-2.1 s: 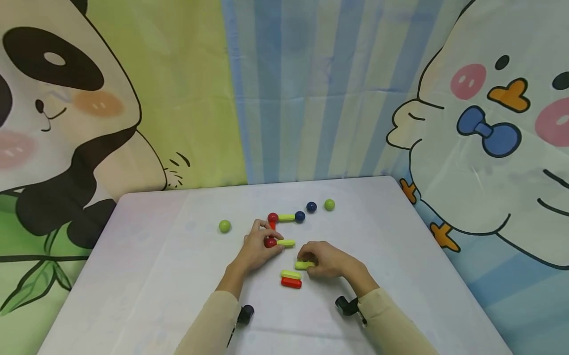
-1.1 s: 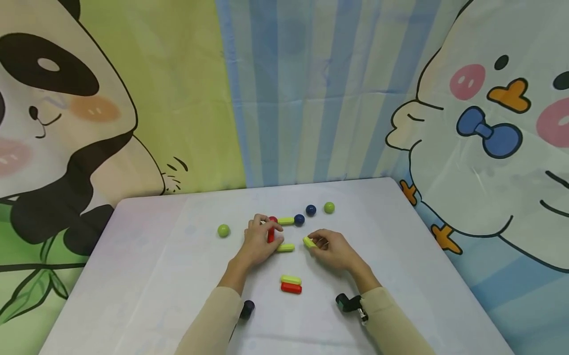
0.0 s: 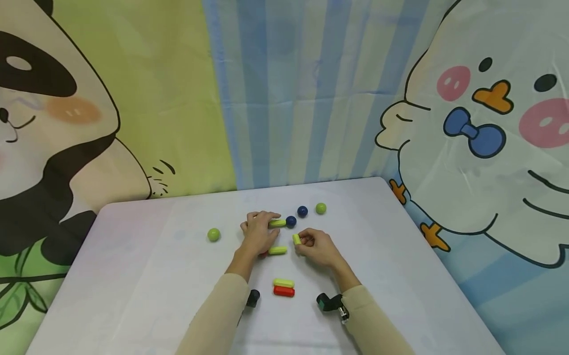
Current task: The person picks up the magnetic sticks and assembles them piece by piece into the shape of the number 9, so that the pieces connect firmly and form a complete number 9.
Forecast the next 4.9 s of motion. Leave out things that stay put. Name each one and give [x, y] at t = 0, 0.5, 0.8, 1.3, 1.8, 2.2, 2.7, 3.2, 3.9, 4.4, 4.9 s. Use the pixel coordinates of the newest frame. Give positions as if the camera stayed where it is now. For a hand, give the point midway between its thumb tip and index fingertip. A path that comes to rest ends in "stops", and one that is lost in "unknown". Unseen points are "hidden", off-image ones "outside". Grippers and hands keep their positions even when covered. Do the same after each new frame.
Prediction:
left hand: [277, 223] [278, 223] [277, 223] [277, 225] [276, 226] [278, 227] [277, 227] [277, 226] [272, 258] stops

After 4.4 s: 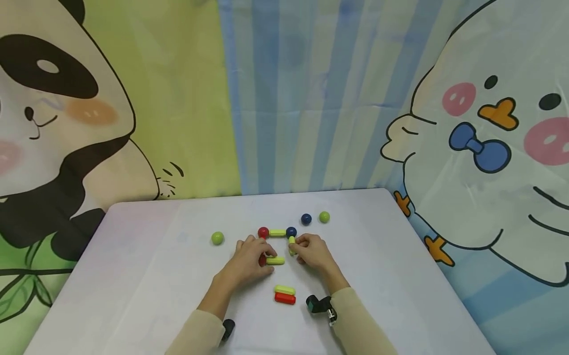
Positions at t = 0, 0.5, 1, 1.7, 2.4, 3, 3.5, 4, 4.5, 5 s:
dark blue magnetic ball: [306, 219] [306, 219] [306, 219] [306, 219] [304, 221] [305, 230] [307, 243] [304, 251] [300, 255] [296, 258]
right hand: [289, 246] [290, 246] [293, 247] [301, 231] [301, 226] [301, 232] [302, 244] [300, 253] [297, 256] [294, 260]

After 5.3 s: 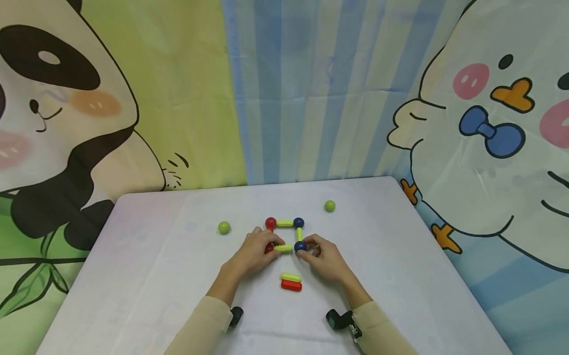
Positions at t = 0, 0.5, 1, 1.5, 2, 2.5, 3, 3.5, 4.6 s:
left hand: [280, 251] [282, 251] [286, 252] [285, 253] [284, 254] [290, 253] [293, 254] [292, 253] [274, 243]
right hand: [298, 249] [297, 250] [302, 239] [299, 238] stops

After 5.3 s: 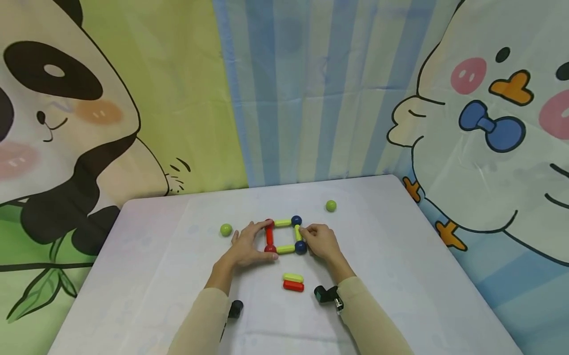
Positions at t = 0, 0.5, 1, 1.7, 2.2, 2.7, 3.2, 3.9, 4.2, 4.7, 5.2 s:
yellow-green magnetic stick: [293, 278] [293, 278] [293, 278] [293, 278] [293, 278] [293, 278] [293, 278] [291, 275] [292, 271] [294, 264] [298, 257]
right hand: [299, 233] [299, 235] [304, 240] [306, 252] [304, 255] [298, 259] [291, 269] [287, 276] [285, 275] [290, 268] [295, 261]

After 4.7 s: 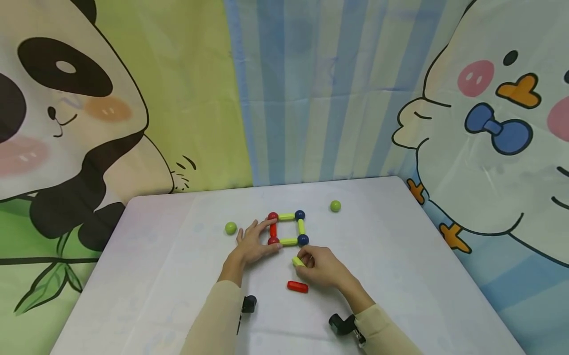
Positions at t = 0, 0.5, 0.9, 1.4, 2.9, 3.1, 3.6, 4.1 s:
yellow-green magnetic stick: [299, 263] [302, 257] [306, 252] [307, 252] [306, 250] stops
right hand: [294, 267] [300, 260] [303, 258] [304, 256] [304, 250] [308, 244] [320, 232] [324, 217]

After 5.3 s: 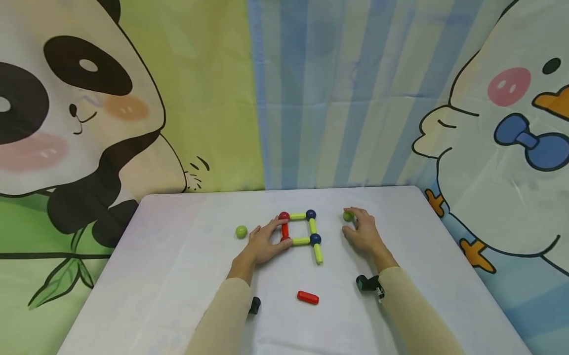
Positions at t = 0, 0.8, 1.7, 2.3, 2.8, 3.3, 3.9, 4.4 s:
green magnetic ball: [348, 215] [349, 226] [349, 240] [346, 251] [340, 258] [333, 266] [326, 268] [323, 267]
right hand: [343, 219] [345, 227] [343, 239] [342, 250] [337, 259] [330, 268] [324, 271] [322, 270]

